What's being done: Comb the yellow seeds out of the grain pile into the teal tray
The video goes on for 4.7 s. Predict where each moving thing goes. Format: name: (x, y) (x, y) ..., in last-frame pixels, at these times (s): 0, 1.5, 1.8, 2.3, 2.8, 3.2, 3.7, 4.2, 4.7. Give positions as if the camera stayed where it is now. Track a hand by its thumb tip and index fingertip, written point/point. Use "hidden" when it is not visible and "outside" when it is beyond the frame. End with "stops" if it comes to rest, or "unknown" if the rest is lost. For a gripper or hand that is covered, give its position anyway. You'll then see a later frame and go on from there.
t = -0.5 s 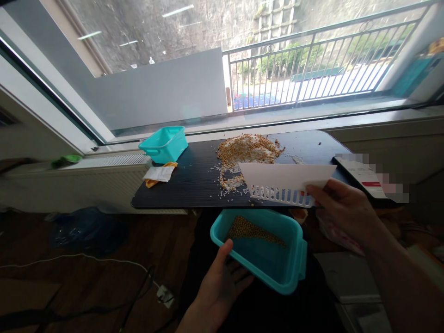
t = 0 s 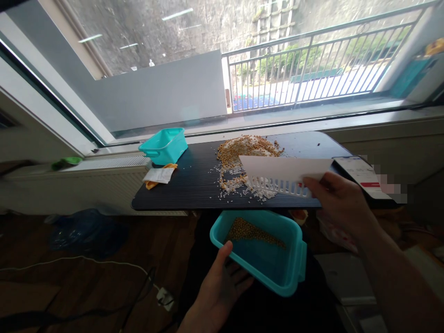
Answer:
white slotted plastic comb: hidden (290, 174) (286, 176) (286, 181) (282, 181) (253, 176) (250, 177) (248, 180) (238, 186)
teal tray with yellow seeds: (259, 250) (259, 248) (260, 249) (260, 249) (259, 248) (249, 246) (246, 244) (245, 243) (238, 242)
left hand: (229, 239)/(241, 243) (229, 239)/(241, 243) (229, 238)/(242, 243) (230, 239)/(242, 243) (228, 238)/(241, 243) (221, 238)/(234, 242) (218, 237)/(232, 241) (216, 237)/(230, 240) (212, 237)/(226, 240)

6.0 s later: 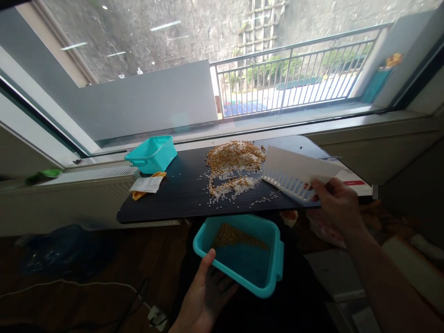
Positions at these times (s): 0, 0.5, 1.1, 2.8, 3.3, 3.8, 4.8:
white slotted plastic comb: (298, 173) (282, 185) (268, 169) (281, 182) (278, 190) (280, 192) (275, 190)
teal tray with yellow seeds: (239, 252) (245, 253) (250, 254) (257, 253) stops
left hand: (213, 248)/(224, 250) (218, 249)/(229, 250) (221, 247)/(234, 249) (224, 244)/(239, 249) stops
right hand: (310, 179)/(312, 184) (298, 189)/(297, 188) (282, 173)/(280, 173) (296, 188)/(304, 192) (294, 193)/(305, 200) (299, 196)/(305, 199) (293, 194)/(298, 194)

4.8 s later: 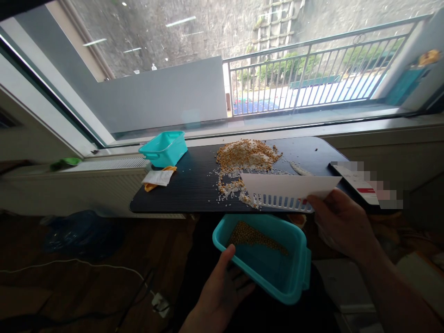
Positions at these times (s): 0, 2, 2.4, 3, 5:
white slotted plastic comb: (287, 191) (291, 191) (299, 182) (285, 180) (284, 190)
right hand: (307, 197)/(312, 198) (307, 200)/(311, 200) (313, 192)/(315, 191) (302, 186)/(304, 186) (303, 195)/(305, 193)

